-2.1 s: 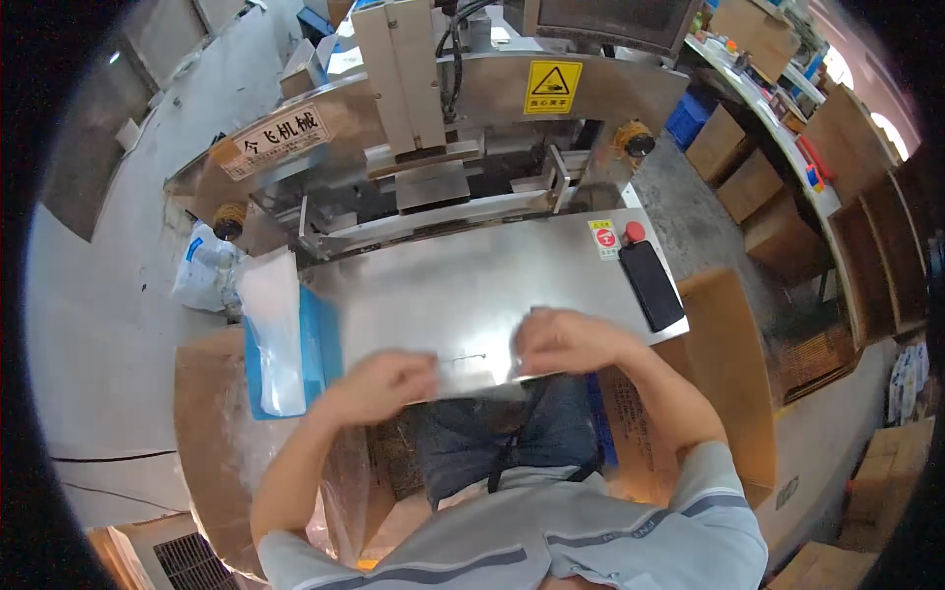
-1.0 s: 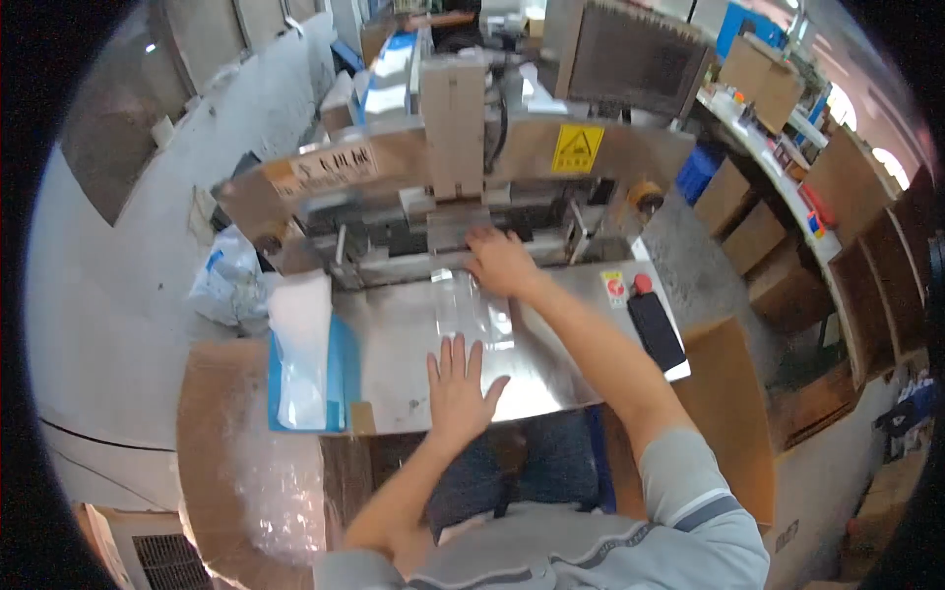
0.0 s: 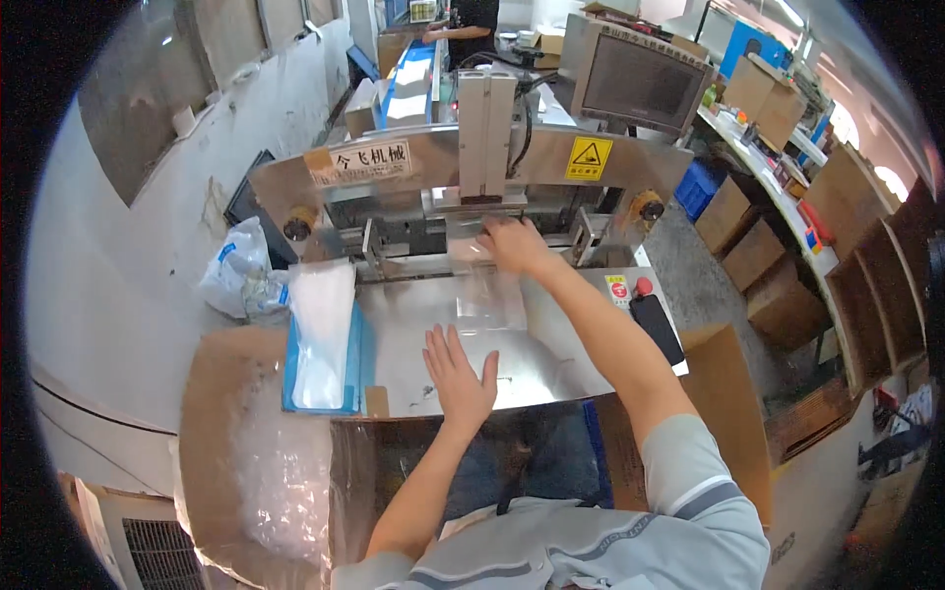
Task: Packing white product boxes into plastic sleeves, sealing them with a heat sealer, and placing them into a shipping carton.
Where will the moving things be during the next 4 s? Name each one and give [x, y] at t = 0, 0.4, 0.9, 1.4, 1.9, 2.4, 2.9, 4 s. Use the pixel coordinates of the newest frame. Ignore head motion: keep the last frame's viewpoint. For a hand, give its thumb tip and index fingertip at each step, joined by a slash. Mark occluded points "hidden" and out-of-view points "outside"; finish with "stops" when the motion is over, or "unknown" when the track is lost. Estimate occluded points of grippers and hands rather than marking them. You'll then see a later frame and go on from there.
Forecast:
white tissue pack: hidden [487, 287] [487, 287] [484, 284] [521, 345] [540, 369] [562, 355] [590, 367]
left hand: [497, 356]/[454, 329] [484, 354]/[441, 331] [484, 345]/[445, 323] [472, 291]/[459, 286] [486, 335]/[484, 333] [525, 362]/[495, 324] [505, 336]/[510, 336] [398, 403]/[380, 374]
right hand: [487, 242]/[494, 230] [505, 245]/[510, 224] [547, 304]/[549, 286] [504, 286]/[513, 265] [550, 375]/[559, 319] [567, 369]/[564, 353] [591, 354]/[584, 346] [615, 367]/[609, 352]

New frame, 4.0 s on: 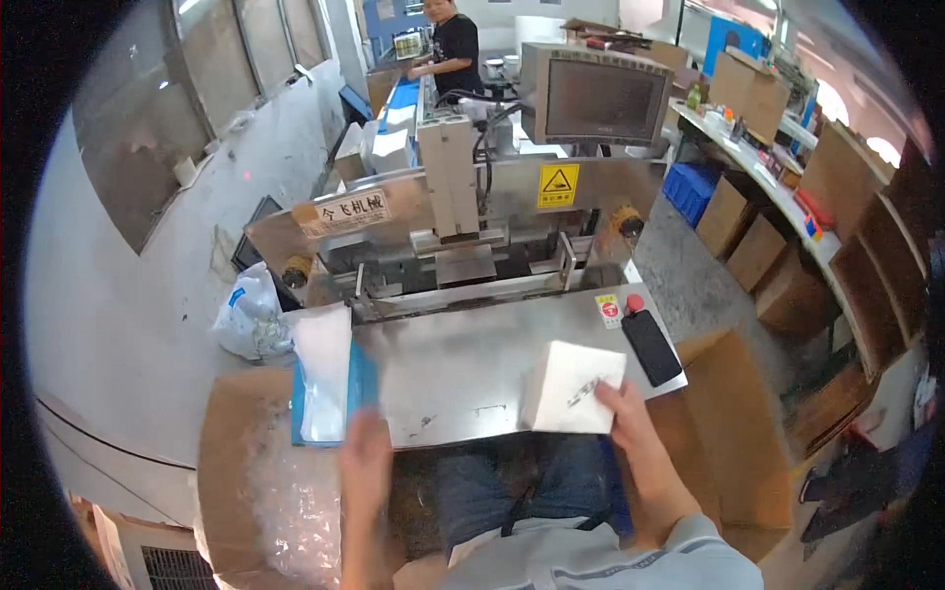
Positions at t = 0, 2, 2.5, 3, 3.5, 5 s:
white tissue pack: [574, 388] [666, 398] [686, 377] hidden hidden hidden
clear plastic sleeve: hidden hidden hidden [319, 357] [322, 335] [486, 417]
left hand: [389, 436]/[371, 409] [533, 406]/[521, 373] [335, 332]/[323, 321] [293, 348]/[289, 355] [321, 342]/[321, 332] [457, 385]/[451, 396]
right hand: [599, 386]/[594, 370] [663, 419]/[659, 424] [710, 389]/[704, 385] [684, 383]/[678, 376] [637, 378]/[640, 355] [529, 390]/[533, 386]

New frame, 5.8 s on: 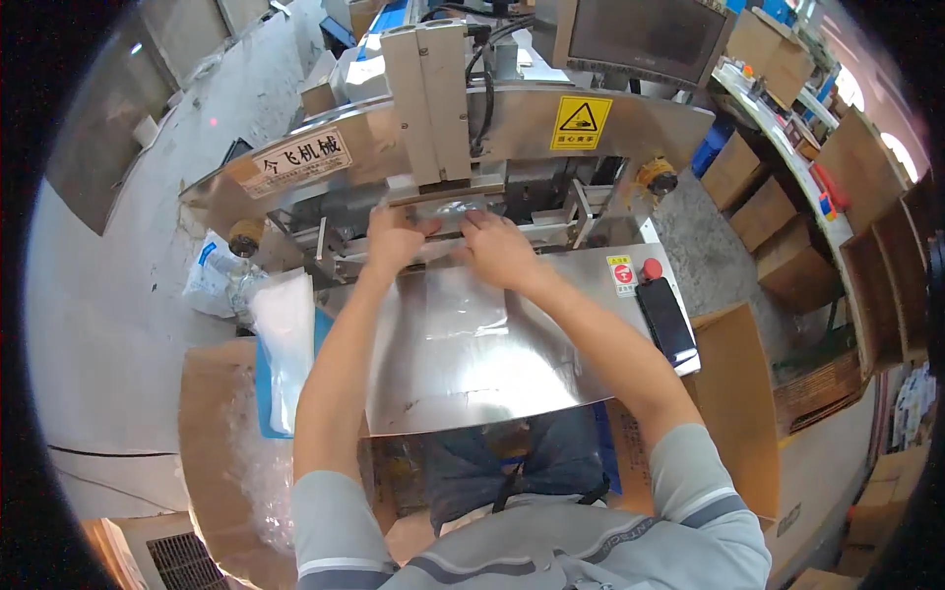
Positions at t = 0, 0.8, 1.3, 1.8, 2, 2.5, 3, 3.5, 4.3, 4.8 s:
white tissue pack: hidden hidden hidden [460, 283] [460, 283] [460, 283] [475, 325] [551, 364] [572, 364] [575, 363]
thin clear plastic offcut: hidden hidden hidden hidden hidden hidden hidden hidden [406, 194] [486, 268]
left hand: [448, 228]/[430, 220] [494, 350]/[463, 321] [490, 356]/[463, 331] [456, 345]/[405, 323] [457, 345]/[408, 323] [429, 304]/[401, 291] [455, 326]/[430, 312] [513, 289]/[504, 272] [414, 203]/[407, 185] [458, 276]/[465, 274]
right hand: [466, 255]/[470, 225] [462, 251]/[468, 213] [461, 238]/[466, 209] [459, 224]/[468, 197] [500, 240]/[508, 210] [519, 275]/[524, 258] [497, 326]/[514, 270] [566, 390]/[593, 313] [586, 395]/[613, 319] [586, 388]/[617, 317]

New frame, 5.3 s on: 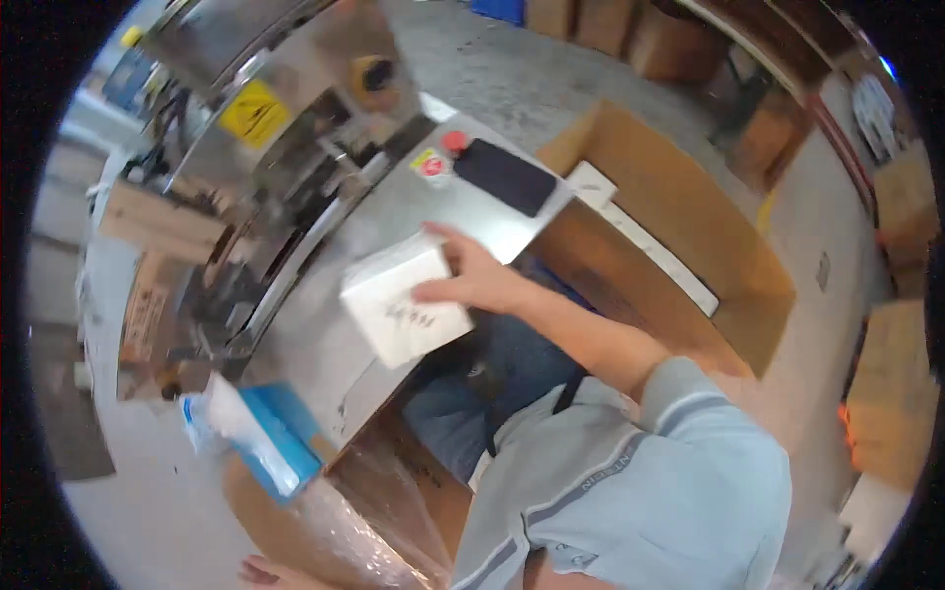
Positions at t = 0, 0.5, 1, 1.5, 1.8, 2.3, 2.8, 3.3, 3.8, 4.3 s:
white tissue pack: [591, 184] [591, 184] [591, 184] [591, 184] [591, 184] [568, 187] [576, 185] [604, 213] [610, 222] [600, 196]
white tissue pack: [405, 301] [509, 344] [649, 222] [580, 264] [576, 254] stops
left hand: [271, 560]/[253, 570] [494, 374]/[455, 317] [418, 293]/[384, 265] [420, 293]/[386, 262] [418, 298]/[381, 268] [420, 297]/[383, 269] [418, 299]/[381, 270] [420, 294]/[385, 267] [412, 293]/[380, 267] [411, 291]/[379, 267]
right hand: [413, 307]/[417, 235] [528, 369]/[493, 277] [655, 232]/[666, 215] [589, 273]/[567, 254] [568, 243]/[586, 226] [564, 206]/[568, 223] [572, 205]/[580, 203] [601, 226]/[604, 238] [609, 237]/[610, 249] [603, 219]/[614, 202]

